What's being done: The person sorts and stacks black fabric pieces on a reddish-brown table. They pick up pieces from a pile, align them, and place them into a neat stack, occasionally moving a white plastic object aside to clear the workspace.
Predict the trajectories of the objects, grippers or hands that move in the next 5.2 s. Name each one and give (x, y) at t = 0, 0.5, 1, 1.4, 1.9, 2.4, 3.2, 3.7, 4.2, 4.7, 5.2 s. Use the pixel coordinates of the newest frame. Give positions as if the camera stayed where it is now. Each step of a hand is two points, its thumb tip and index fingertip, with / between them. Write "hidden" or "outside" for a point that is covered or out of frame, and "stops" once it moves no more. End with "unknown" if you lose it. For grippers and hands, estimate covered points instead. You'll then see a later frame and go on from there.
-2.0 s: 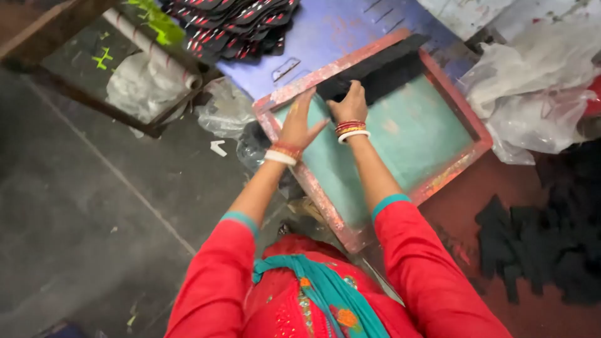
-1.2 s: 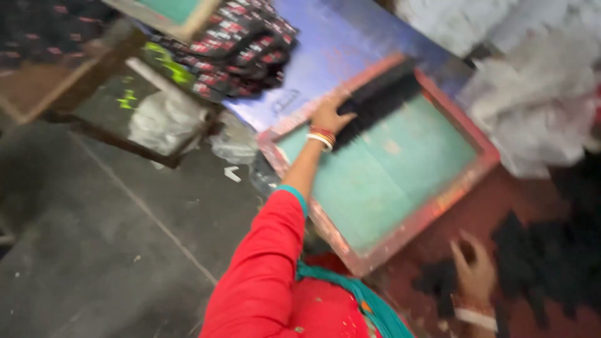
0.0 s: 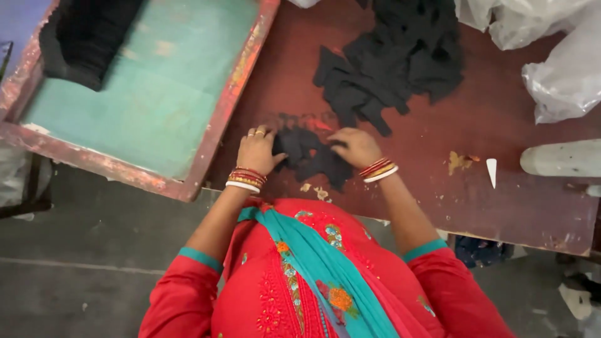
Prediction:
small stack of black fabric pieces: (308, 155) (306, 152) (305, 153) (306, 151) (302, 149) (296, 145) (313, 150) (305, 145) (325, 148) (312, 139) (317, 143)
left hand: (285, 155)/(276, 134) (292, 174)/(269, 147) unknown
right hand: (334, 148)/(332, 136) (326, 158)/(328, 140) (330, 145)/(326, 133) (328, 139)/(321, 128) (338, 134)/(329, 123) (307, 145)/(301, 119) (351, 156)/(339, 135) (347, 178)/(347, 163) (327, 154)/(323, 125) (330, 152)/(324, 120) (319, 149)/(310, 138)

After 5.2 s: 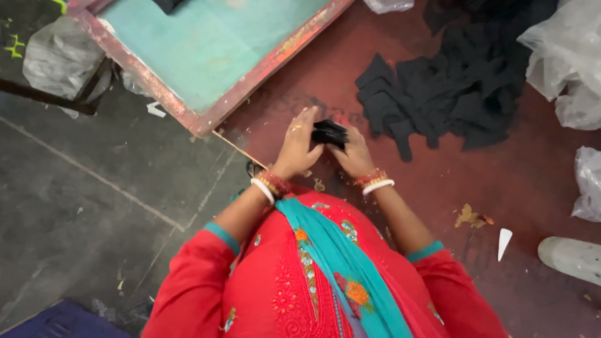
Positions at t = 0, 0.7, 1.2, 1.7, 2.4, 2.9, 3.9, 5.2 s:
small stack of black fabric pieces: (330, 133) (324, 136) (182, 57) outside outside outside outside hidden
left hand: (318, 142)/(309, 108) (320, 137)/(323, 126) (189, 78)/(181, 46) outside outside outside (236, 94)/(241, 85) (314, 125)/(318, 129)
right hand: (331, 142)/(326, 128) (329, 146)/(329, 128) (210, 81)/(218, 71) outside (187, 16)/(174, 17) (185, 46)/(174, 41) (399, 152)/(405, 149) (368, 127)/(366, 118)

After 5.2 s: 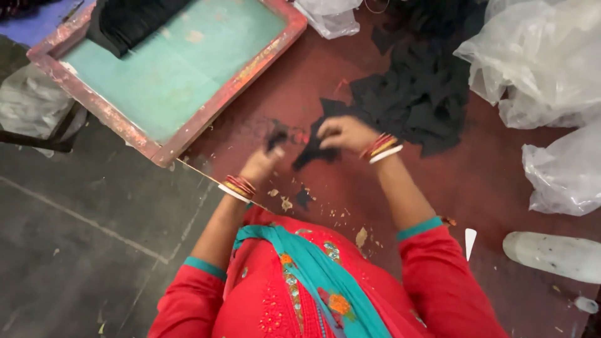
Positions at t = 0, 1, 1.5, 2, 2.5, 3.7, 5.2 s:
small stack of black fabric pieces: (276, 141) (297, 181) (279, 166) (296, 183) (260, 176) (268, 148) (290, 166)
left hand: (272, 145)/(277, 149) (305, 189)/(303, 192) (290, 170)/(292, 177) (300, 190)/(297, 183) (272, 183)/(271, 189) (278, 153)/(277, 162) (302, 171)/(300, 182)
right hand: (323, 143)/(321, 135) (314, 177)/(312, 170) (327, 169)/(328, 143) (315, 177)/(311, 170) (309, 193)/(310, 177) (320, 142)/(324, 119) (355, 150)/(358, 138)

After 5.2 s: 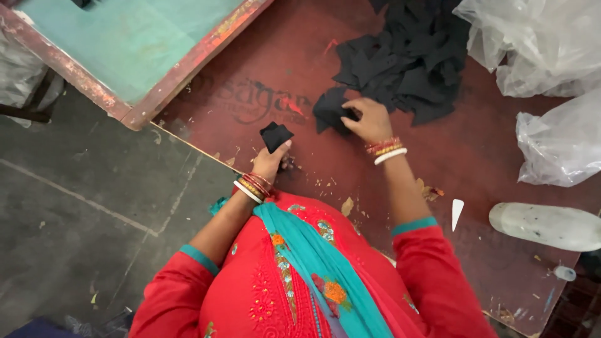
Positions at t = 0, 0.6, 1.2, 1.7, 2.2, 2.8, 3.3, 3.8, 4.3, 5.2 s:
small stack of black fabric pieces: (275, 137) (274, 139) (287, 137) (279, 131) (288, 135) (269, 138) (274, 137) (254, 127) (290, 135) (310, 139)
left hand: (288, 143)/(285, 154) (286, 143)/(284, 153) (294, 137)/(298, 145) (294, 141)/(292, 144) (300, 142)/(301, 146) (286, 144)/(283, 144) (288, 139)/(295, 143) (272, 131)/(272, 143) (304, 156)/(300, 149) (303, 155)/(278, 114)
right hand: (343, 120)/(347, 107) (345, 116)/(342, 104) (301, 145)/(305, 132) (381, 82)/(367, 63) (330, 134)/(330, 133) (337, 128)/(341, 112) (290, 157)/(291, 143) (318, 132)/(327, 110) (303, 134)/(303, 121) (311, 143)/(319, 121)

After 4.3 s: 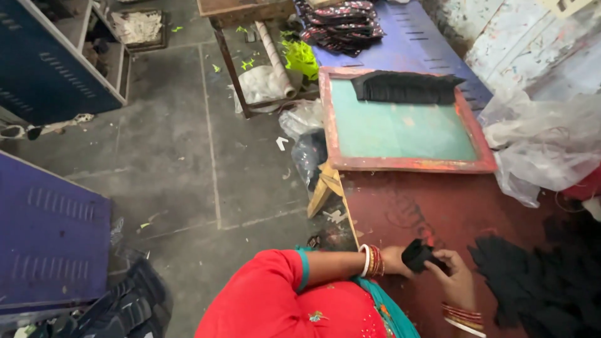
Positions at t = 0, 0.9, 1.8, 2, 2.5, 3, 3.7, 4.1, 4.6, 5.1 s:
small stack of black fabric pieces: (418, 255) (434, 273) (431, 273) (433, 270) (447, 273) (463, 302) (460, 311) (459, 305) (455, 305) (460, 307)
left hand: (417, 280)/(415, 272) (420, 278)/(426, 234) (419, 275)/(439, 254) (423, 274)/(438, 257) (437, 270)/(441, 242) (471, 306)/(484, 282) (468, 307)/(488, 290) outside/(463, 325) (427, 335)/(453, 328) (428, 329)/(452, 315)
right hand: (429, 265)/(436, 256) (431, 276)/(449, 267) (417, 285)/(438, 274) (425, 279)/(437, 272) (428, 283)/(433, 272) outside outside outside outside outside

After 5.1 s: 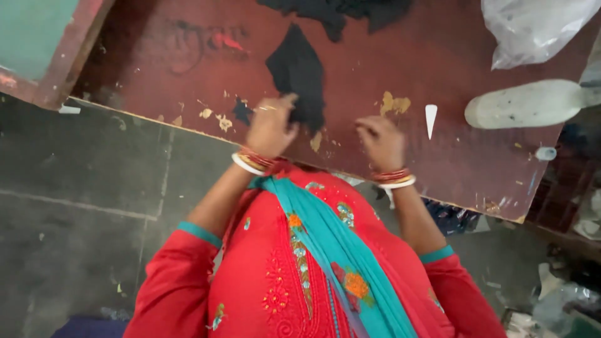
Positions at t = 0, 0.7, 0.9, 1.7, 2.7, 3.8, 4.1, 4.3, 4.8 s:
translucent white plastic bottle: (528, 104) (528, 104) (528, 104) (563, 134) (500, 104) stops
small stack of black fabric pieces: (298, 77) (302, 79) (302, 79) (302, 79) (297, 80) (287, 74) (285, 76) (283, 68) (282, 75)
small thin cutting tool: (362, 127) outside outside (591, 206) hidden (306, 100) (296, 104) (269, 105) (301, 116)
left hand: (293, 127)/(292, 98) (419, 139)/(442, 102) (496, 131)/(528, 78) (576, 171)/outside (302, 124)/(295, 111) (294, 115)/(276, 98) (273, 122)/(261, 109) (273, 122)/(263, 109) (258, 118)/(247, 102)
right hand: (357, 132)/(358, 125) outside outside outside (396, 117)/(394, 110) (311, 98)/(307, 92) (303, 104)/(299, 99) (274, 106)/(271, 101) (304, 122)/(299, 117)

